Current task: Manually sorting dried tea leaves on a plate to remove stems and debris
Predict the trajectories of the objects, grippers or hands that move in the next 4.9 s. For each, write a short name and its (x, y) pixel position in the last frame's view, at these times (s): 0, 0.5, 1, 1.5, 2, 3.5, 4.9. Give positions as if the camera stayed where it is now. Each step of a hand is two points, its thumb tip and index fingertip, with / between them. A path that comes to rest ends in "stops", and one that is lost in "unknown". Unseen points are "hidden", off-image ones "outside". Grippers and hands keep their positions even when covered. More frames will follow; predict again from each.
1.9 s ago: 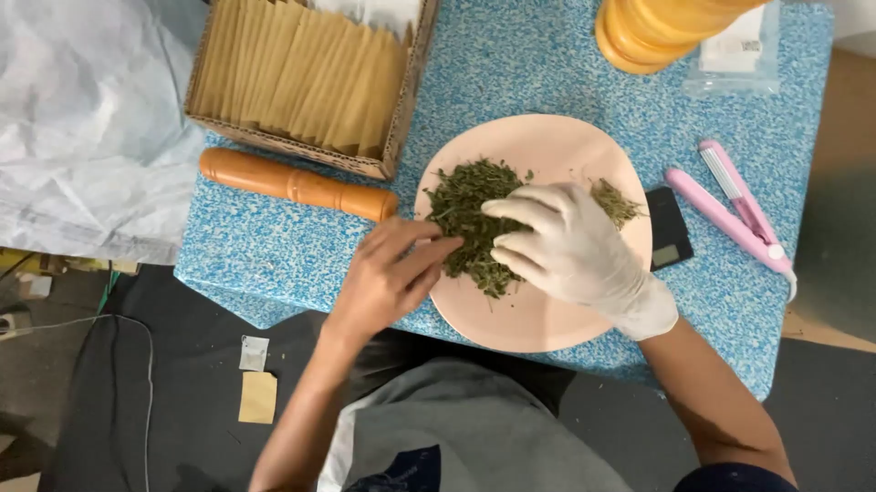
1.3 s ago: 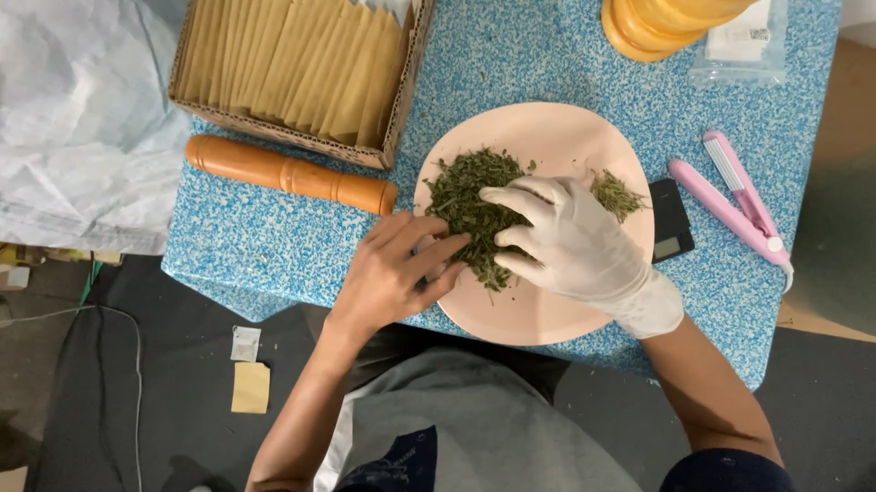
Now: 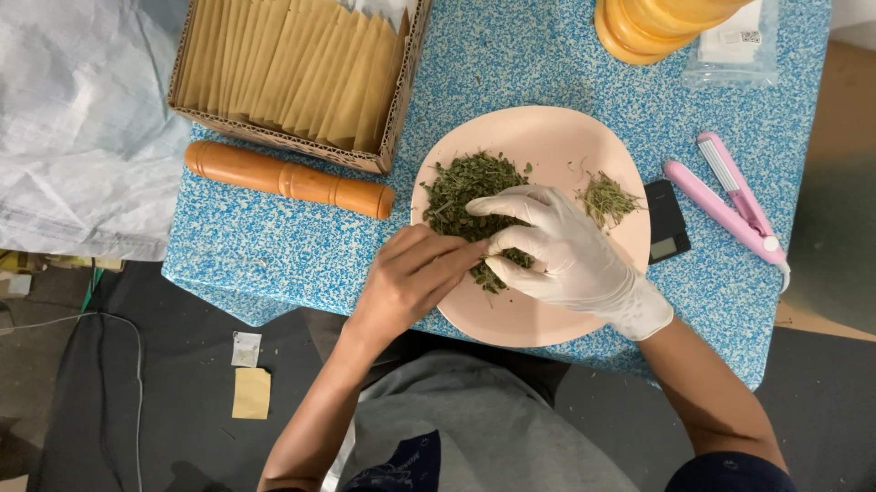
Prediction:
small bunch of thin tea stems: hidden (483, 248) (467, 239) (478, 243) (484, 242) hidden hidden
left hand: (473, 258)/(484, 250) (471, 250)/(477, 248) (460, 240)/(464, 236) (470, 247)/(475, 242) (471, 243)/(474, 241) (447, 244)/(457, 243) (438, 227)/(438, 208)
right hand: (489, 250)/(492, 250) (492, 246)/(497, 242) (488, 246)/(487, 225) (480, 248)/(493, 239) (496, 232)/(499, 236) (470, 239)/(473, 223) (485, 222)/(498, 210)

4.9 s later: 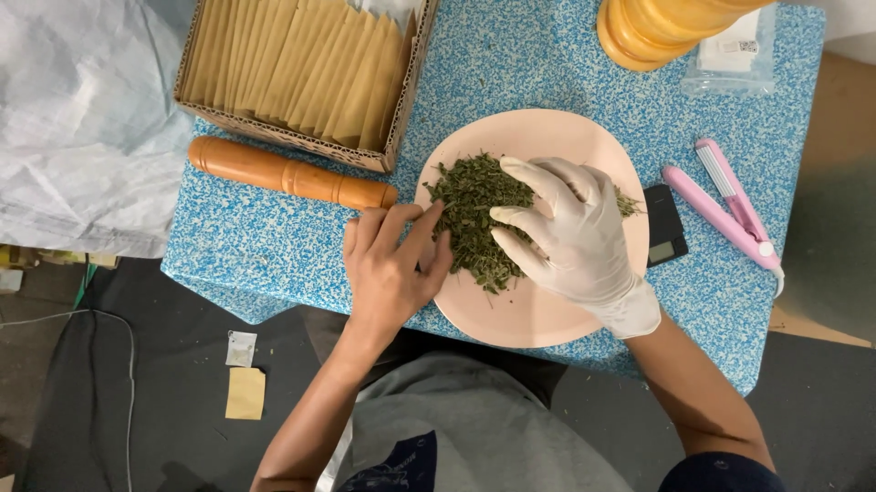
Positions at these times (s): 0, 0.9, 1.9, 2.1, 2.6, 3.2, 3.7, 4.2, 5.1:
small bunch of thin tea stems: hidden hidden hidden hidden (501, 261) (476, 254) (460, 244) (449, 244) (491, 253)
left hand: (442, 227)/(442, 208) (438, 235)/(445, 245) (445, 247)/(453, 239) (449, 248)/(460, 237) (501, 266)/(508, 258) (470, 255)/(476, 250) (455, 242)/(459, 236) (444, 242)/(449, 238) (486, 258)/(491, 249)
right hand: (489, 223)/(502, 211) (493, 228)/(498, 225) (471, 254)/(478, 251) (480, 249)/(483, 243) (496, 257)/(500, 249) (520, 219)/(527, 216) (467, 254)/(481, 250) (455, 266)/(456, 250) (487, 252)/(489, 245)

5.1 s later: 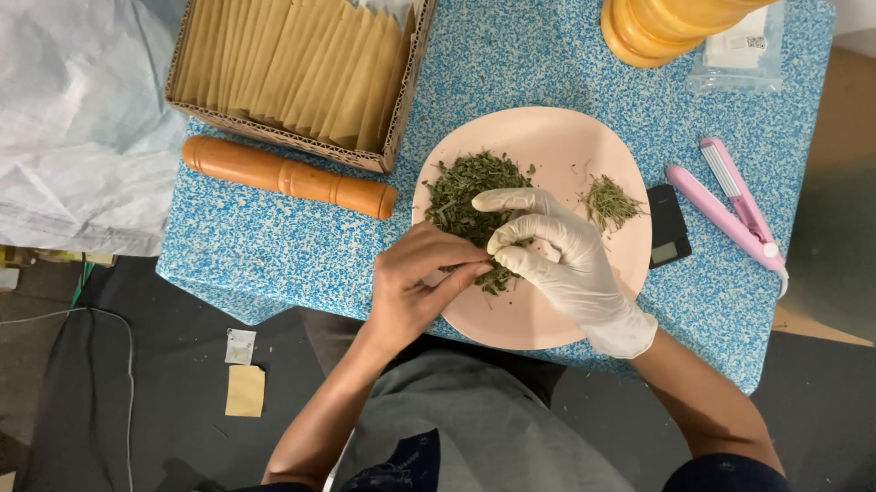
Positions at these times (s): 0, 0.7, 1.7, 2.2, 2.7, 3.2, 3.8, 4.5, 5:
small bunch of thin tea stems: (491, 258) (472, 249) (480, 253) (465, 245) (412, 244) (419, 245) (422, 253) (448, 253) (462, 265)
left hand: (486, 263)/(491, 254) (471, 250)/(475, 250) (472, 251)/(476, 248) (458, 246)/(464, 244) (407, 245)/(412, 246) (412, 246)/(417, 244) (416, 257)/(420, 252) (440, 260)/(444, 263) (461, 273)/(465, 273)
right hand: (487, 257)/(489, 250) (475, 265)/(479, 248) (480, 254)/(486, 249) (498, 232)/(499, 235) (450, 244)/(464, 234) (446, 249)/(450, 235) (451, 260)/(459, 248) (459, 248)/(466, 242) (472, 254)/(475, 256)

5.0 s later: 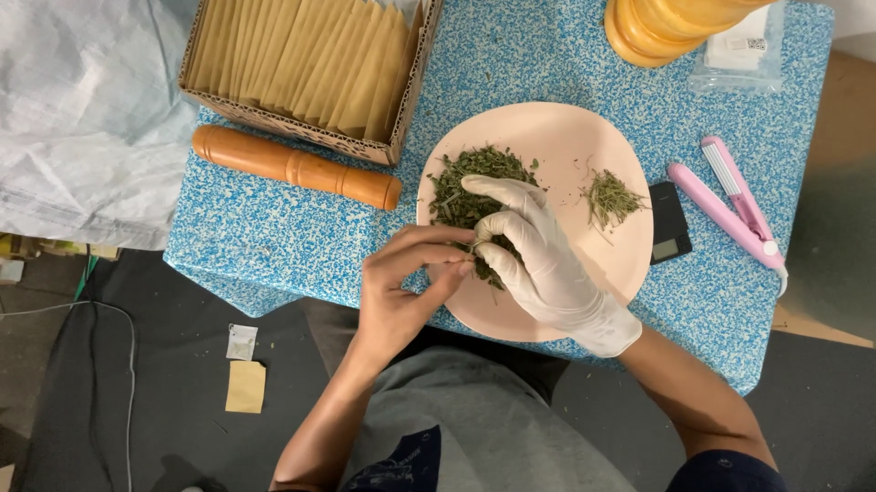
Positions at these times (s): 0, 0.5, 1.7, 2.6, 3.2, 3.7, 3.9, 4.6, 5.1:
small bunch of thin tea stems: (468, 251) (468, 247) (468, 251) (482, 251) (571, 207) (630, 178) (634, 184) hidden hidden
left hand: (468, 259)/(471, 258) (469, 254)/(468, 256) (471, 254)/(469, 256) (482, 254)/(483, 254) (465, 247)/(431, 202) (440, 240)/(445, 224) (442, 240)/(446, 224) (434, 228)/(443, 211) (435, 221)/(440, 206)
right hand: (479, 241)/(481, 244) (482, 244)/(477, 246) (479, 247)/(474, 239) (466, 255)/(475, 257) (498, 238)/(500, 247) (643, 180)/(638, 184) (645, 185)/(643, 192) (638, 177)/(637, 185) (503, 240)/(499, 236)

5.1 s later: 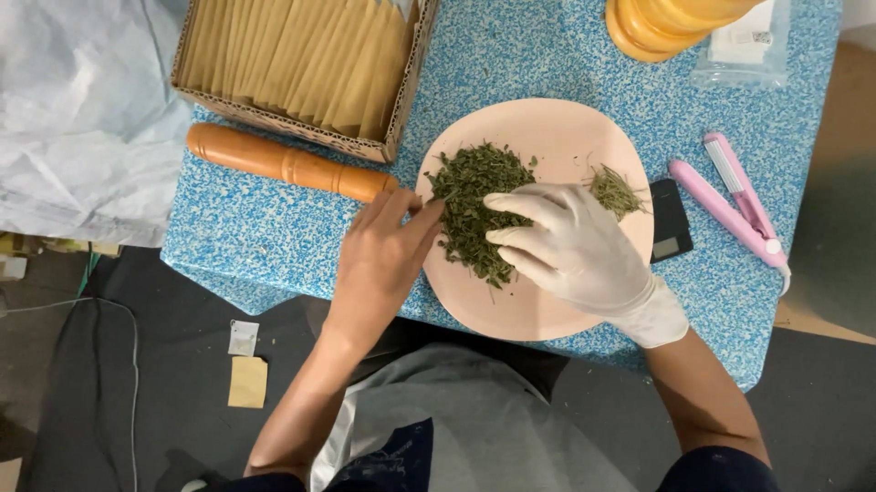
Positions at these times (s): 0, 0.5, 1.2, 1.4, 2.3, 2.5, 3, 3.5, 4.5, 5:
pale green tea stem: hidden hidden hidden hidden (493, 234) (494, 234) (483, 243) (479, 253) (622, 178) hidden
left hand: (430, 221)/(435, 207) (438, 223)/(437, 226) (468, 250)/(473, 249) (468, 254)/(473, 253) (449, 224)/(449, 218) (450, 221)/(454, 222) (463, 249)/(471, 250) (471, 250)/(479, 251) (465, 239)/(459, 240) (454, 226)/(458, 218)
right hand: (498, 242)/(495, 238) (507, 236)/(497, 233) (477, 252)/(491, 247) (479, 249)/(492, 245) (501, 225)/(506, 226) (502, 224)/(506, 224) (495, 234)/(496, 237) (492, 246)/(492, 248) (637, 179)/(634, 184) (641, 177)/(645, 178)

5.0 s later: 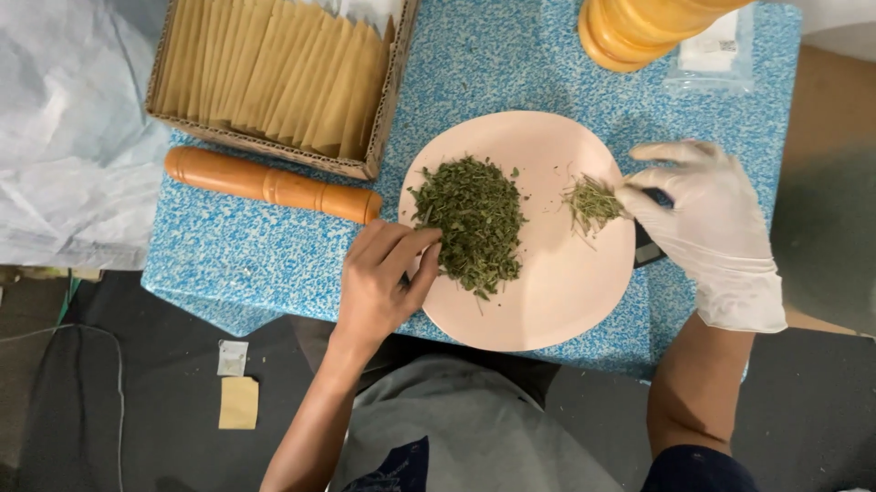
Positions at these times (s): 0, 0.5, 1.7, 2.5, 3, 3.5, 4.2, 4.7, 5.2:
left hand: (436, 244)/(439, 236) (447, 233)/(440, 210) (460, 250)/(461, 250) (457, 253)/(463, 250) (461, 254)/(465, 252) (457, 254)/(460, 248) (437, 254)/(445, 242) (441, 253)/(445, 254) (445, 257)/(457, 256)
right hand: (616, 188)/(621, 188) (537, 199)/(545, 209) (467, 252)/(480, 247) (473, 254)/(473, 250) (477, 256)/(477, 252) (484, 244)/(489, 237) (492, 236)/(495, 225) (492, 237)/(494, 226) (486, 242)/(488, 236)

